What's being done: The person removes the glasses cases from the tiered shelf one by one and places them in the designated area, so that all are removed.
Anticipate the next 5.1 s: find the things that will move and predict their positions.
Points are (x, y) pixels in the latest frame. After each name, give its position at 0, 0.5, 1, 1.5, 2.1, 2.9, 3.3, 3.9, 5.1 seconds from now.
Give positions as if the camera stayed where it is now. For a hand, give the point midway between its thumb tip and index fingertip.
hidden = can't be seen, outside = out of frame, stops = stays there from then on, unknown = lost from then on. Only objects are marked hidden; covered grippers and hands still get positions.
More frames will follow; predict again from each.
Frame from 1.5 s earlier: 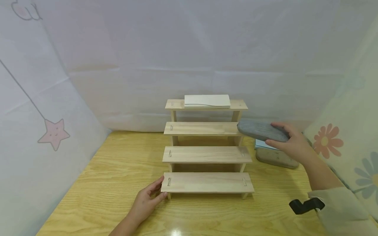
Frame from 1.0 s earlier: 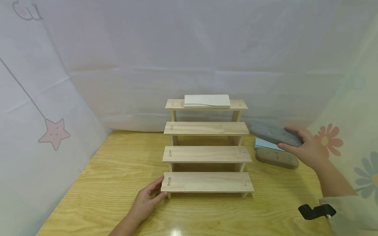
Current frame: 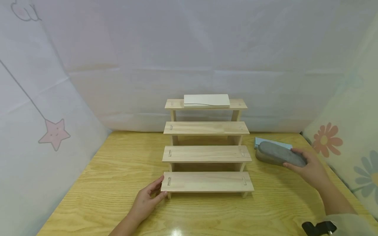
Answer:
gray oval glasses case: (282, 154) (281, 161) (281, 167) (279, 171) (280, 172) (283, 173) (283, 172) (282, 170) (283, 165)
right hand: (283, 155) (282, 163) (281, 170) (279, 173) (279, 174) (286, 176) (288, 174) (290, 171) (294, 164)

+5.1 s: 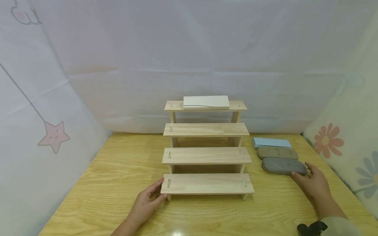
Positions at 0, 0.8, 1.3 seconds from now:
right hand: (295, 165) (286, 140) (272, 120)

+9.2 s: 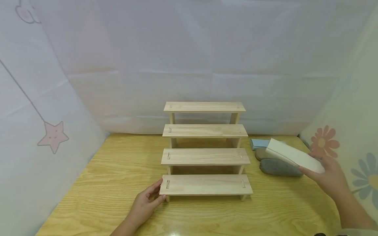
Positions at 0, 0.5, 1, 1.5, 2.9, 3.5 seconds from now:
white rectangular glasses case: (295, 156) (293, 167) (292, 177) (290, 183) stops
right hand: (299, 160) (296, 172) (296, 182) (293, 189) (291, 190) (295, 185)

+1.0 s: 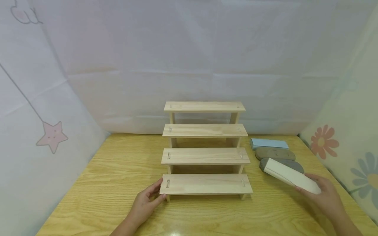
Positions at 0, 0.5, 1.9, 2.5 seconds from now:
white rectangular glasses case: (292, 176) (290, 182) stops
right hand: (295, 181) (293, 188) (291, 189) (295, 184)

